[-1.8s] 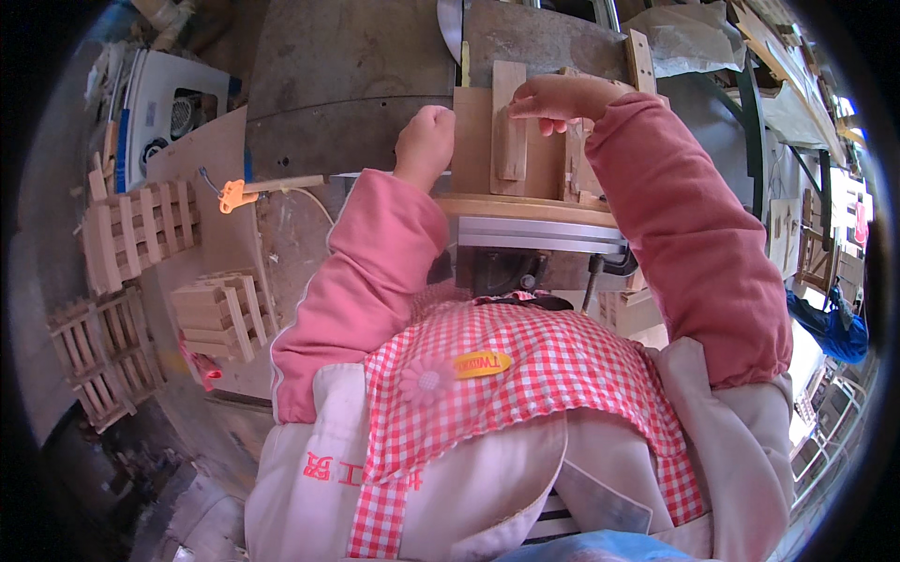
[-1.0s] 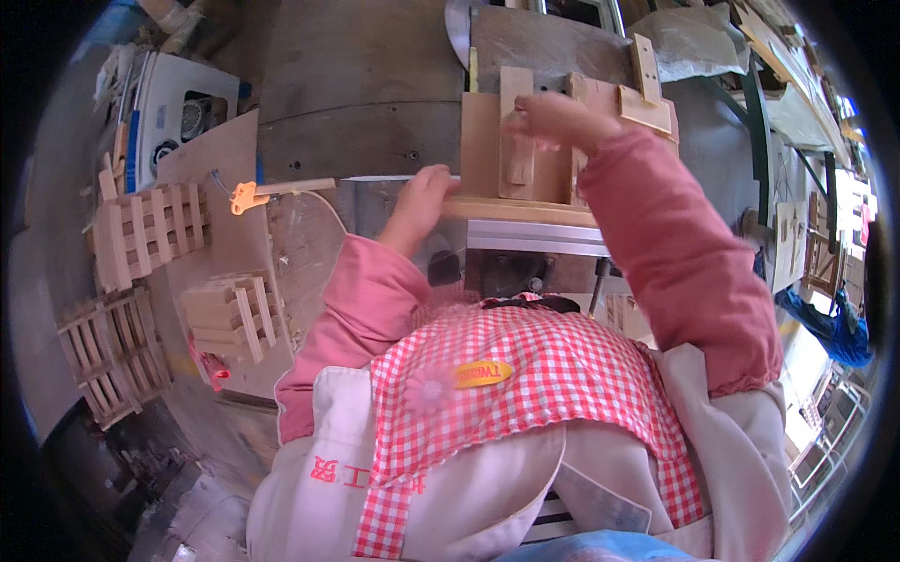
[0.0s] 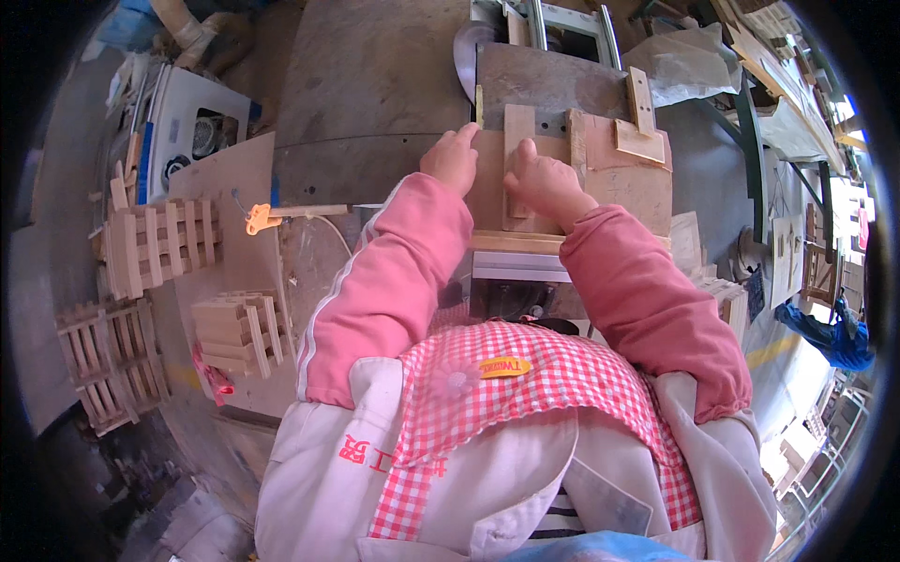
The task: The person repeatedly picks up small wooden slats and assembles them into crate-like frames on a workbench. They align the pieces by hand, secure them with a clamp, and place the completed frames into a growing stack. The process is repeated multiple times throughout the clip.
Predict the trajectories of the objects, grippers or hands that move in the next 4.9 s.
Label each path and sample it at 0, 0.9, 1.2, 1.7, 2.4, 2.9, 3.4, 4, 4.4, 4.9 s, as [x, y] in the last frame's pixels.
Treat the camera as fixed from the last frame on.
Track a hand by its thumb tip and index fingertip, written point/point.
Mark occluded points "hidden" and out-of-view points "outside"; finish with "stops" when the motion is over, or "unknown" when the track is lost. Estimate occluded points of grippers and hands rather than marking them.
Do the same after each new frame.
wooden push block with handle: [519, 166] [509, 168] [510, 170] [508, 169] [509, 167] [509, 159] [509, 144] [510, 125] [511, 111] [511, 91]
bunch of thin wooden slats: [489, 180] [484, 184] [482, 184] [481, 183] [481, 182] [481, 175] [481, 159] [482, 138] [484, 124] [484, 104]
sliding saw table with wooden jig and fence: [570, 132] [570, 132] [570, 132] [570, 132] [566, 140] [564, 131] [565, 114] [566, 97] [566, 83] [564, 64]
left hand: [472, 152]/[473, 130] [472, 154]/[476, 132] [459, 138]/[455, 123] [459, 167]/[457, 158] [470, 219]/[461, 224] [530, 282]/[540, 248] [532, 269]/[543, 239] [534, 247]/[547, 214] [537, 231]/[543, 200] [535, 207]/[547, 172]
right hand: [512, 174]/[529, 159] [504, 174]/[519, 160] [504, 176]/[519, 162] [502, 174]/[519, 159] [501, 173]/[519, 157] [501, 166]/[520, 150] [502, 150]/[520, 135] [501, 132]/[520, 115] [501, 116]/[520, 100] [501, 94]/[521, 80]

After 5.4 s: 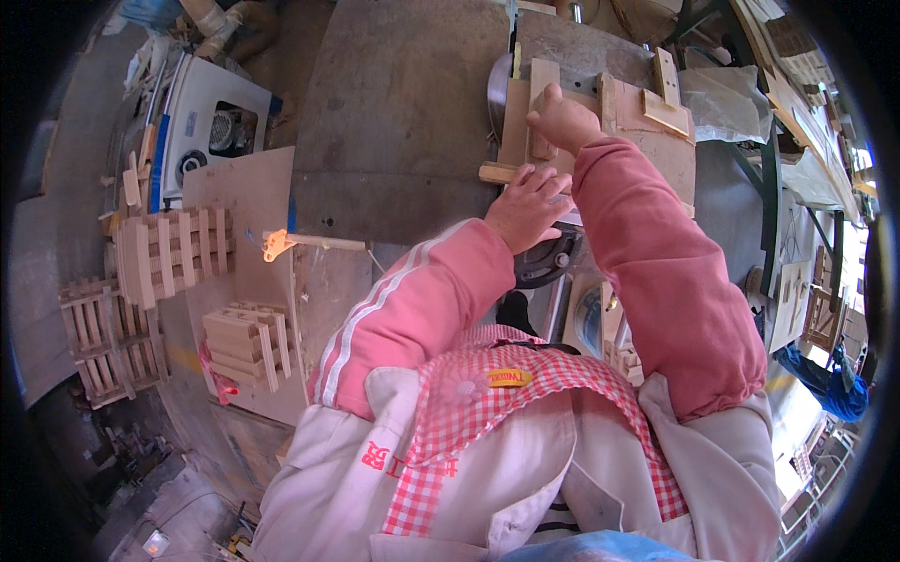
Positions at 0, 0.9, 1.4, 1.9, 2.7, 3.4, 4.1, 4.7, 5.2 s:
wooden push block with handle: [541, 112] [543, 110] [536, 188] [652, 236] [649, 262] stops
bunch of thin wooden slats: [515, 124] [517, 119] [511, 198] [538, 257] [532, 266] [532, 274] [522, 288] [519, 292] [514, 292]
sliding saw table with wooden jig and fence: [602, 97] [601, 94] [599, 161] [588, 217] stops
left hand: [559, 233]/[566, 206] [560, 228]/[569, 196] [545, 317]/[558, 284] [539, 368]/[553, 326] [491, 235]/[485, 238] [490, 244]/[481, 242] [490, 262]/[480, 259] [494, 285]/[475, 272] [486, 286]/[469, 273]
right hand: [531, 113]/[553, 98] [533, 112]/[553, 97] [528, 192]/[552, 173] [642, 251]/[658, 227] [542, 218]/[544, 206] [540, 214]/[537, 207] [527, 259]/[526, 241] [527, 268]/[523, 244] [527, 273]/[522, 246]

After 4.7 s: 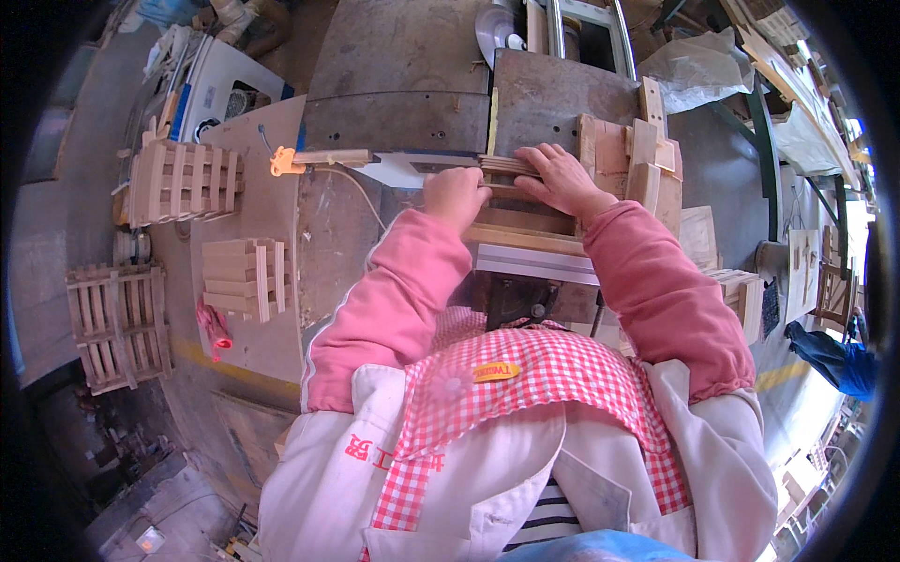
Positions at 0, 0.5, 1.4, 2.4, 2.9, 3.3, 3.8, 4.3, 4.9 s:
bunch of thin wooden slats: [517, 191] [513, 189] [518, 191] [231, 314] [227, 312] [222, 298] stops
left hand: [494, 197]/[475, 188] [486, 199]/[469, 190] [512, 191]/[509, 180] [245, 307]/[249, 309] [243, 305]/[248, 306] [230, 311]/[232, 309] [241, 226]/[242, 230] [297, 192]/[289, 180] [561, 228]/[566, 211]
right hand: [525, 180]/[520, 156] [526, 185]/[518, 157] [537, 197]/[525, 174] [574, 203]/[573, 194] [572, 205]/[572, 196] [572, 206]/[571, 198] [570, 209]/[571, 202] [566, 208]/[567, 200] [688, 293]/[691, 282]

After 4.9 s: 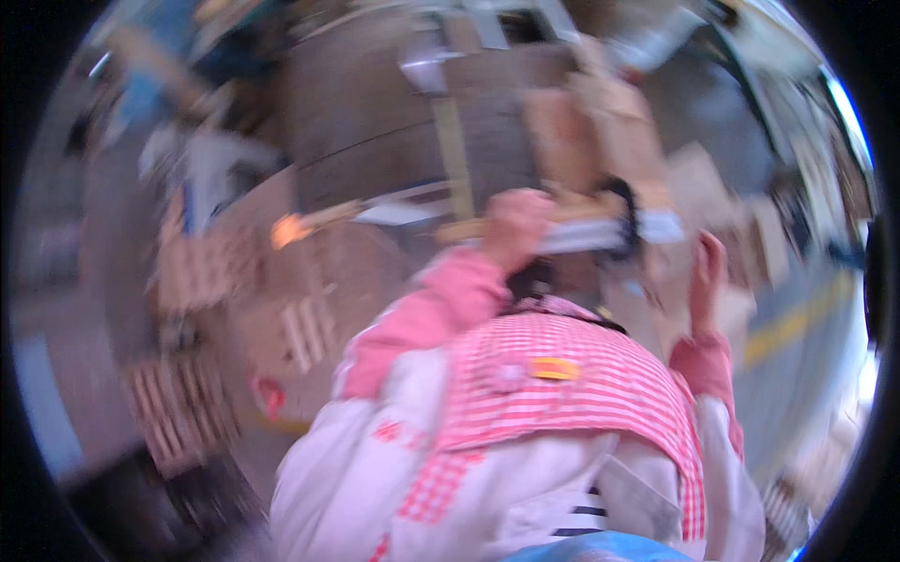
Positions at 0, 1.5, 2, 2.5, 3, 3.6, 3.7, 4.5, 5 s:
bunch of thin wooden slats: hidden [689, 287] [618, 217] [564, 234] [567, 240] [581, 239] [575, 241] [548, 245] [547, 242]
sliding saw table with wooden jig and fence: [532, 138] [531, 119] stops
left hand: [546, 225]/[546, 207] [539, 221]/[540, 204] [637, 226]/[638, 223] [573, 225]/[581, 226] [579, 235]/[586, 234] [599, 246]/[609, 229] [596, 257]/[606, 232] [542, 263]/[555, 260] [533, 257]/[541, 250]
right hand: [697, 247]/[697, 235] [666, 303]/[665, 303] [638, 282]/[643, 262] [759, 261]/[766, 260] [759, 261]/[765, 261] [599, 288]/[613, 266] [588, 295]/[598, 259] [552, 280]/[542, 267] [543, 270]/[532, 255]

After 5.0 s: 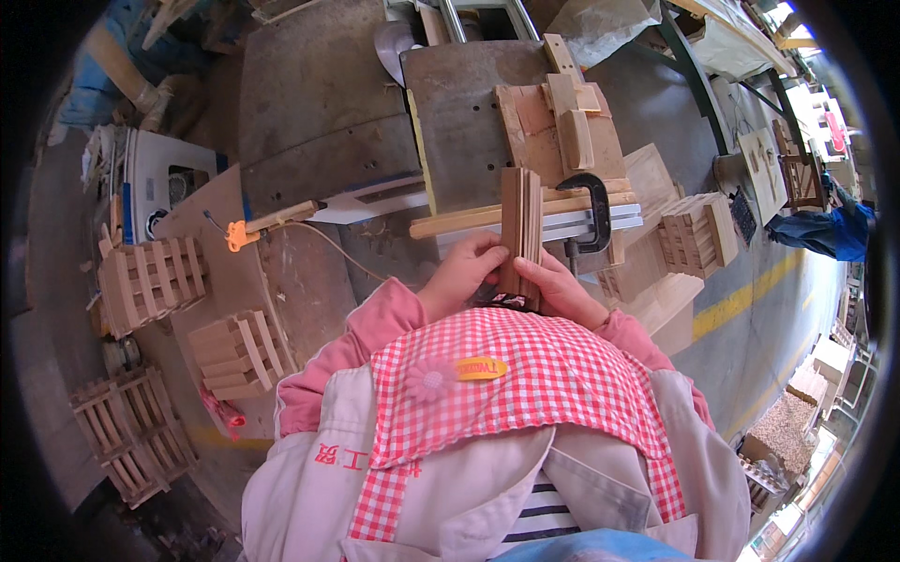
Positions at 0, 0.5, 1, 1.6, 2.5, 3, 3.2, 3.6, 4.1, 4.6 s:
bunch of thin wooden slats: [520, 233] [556, 229] [482, 185] [465, 150] [522, 114] [524, 119] [521, 123] [454, 137] [448, 157] [447, 160]
orange air blow gun: [240, 236] [240, 236] [246, 237] [234, 236] [352, 207] [230, 239] [212, 230] [241, 234] stops
left hand: [506, 249]/[512, 242] [332, 241]/[323, 232] [258, 233]/[238, 233] [251, 227]/[240, 225] [359, 226]/[345, 218] [241, 233]/[242, 240] [225, 221]/[228, 226] [260, 238]/[241, 237] [469, 213]/[462, 181] [489, 230]/[476, 188]
right hand: [519, 261]/[504, 246] [546, 262]/[540, 251] [481, 220]/[486, 214] [474, 188]/[483, 175] [522, 147]/[522, 142] [525, 149]/[526, 146] [520, 156]/[525, 149] [480, 150]/[478, 129] [471, 156]/[462, 143] [472, 150]/[464, 140]

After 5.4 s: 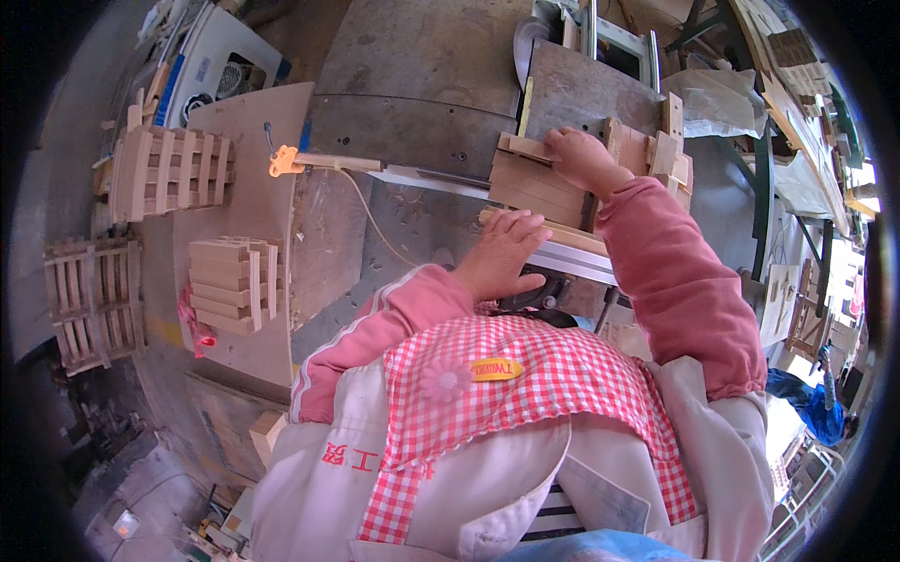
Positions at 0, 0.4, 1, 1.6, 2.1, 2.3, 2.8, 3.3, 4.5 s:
wooden push block with handle: [662, 163] [662, 163] [662, 163] [662, 163] [662, 163] [662, 163] [662, 163] [669, 185] [561, 152]
bunch of thin wooden slats: [540, 180] [542, 173] [546, 169] [540, 176] [542, 175] [545, 175] [545, 175] [546, 175] [522, 168]
left hand: [537, 280]/[547, 232] [539, 280]/[548, 234] [521, 192]/[517, 164] [497, 130]/[492, 124] [496, 133]/[493, 134] [485, 135]/[481, 138] [487, 112]/[484, 109] [504, 122]/[501, 112] [512, 124]/[506, 113]
right hand: [559, 156]/[554, 147] [558, 143]/[553, 135] [557, 138]/[557, 126] [557, 147]/[556, 133] [557, 133]/[553, 127] [584, 132]/[577, 123] [681, 192]/[683, 181] [653, 186]/[674, 166] [550, 144]/[564, 141]

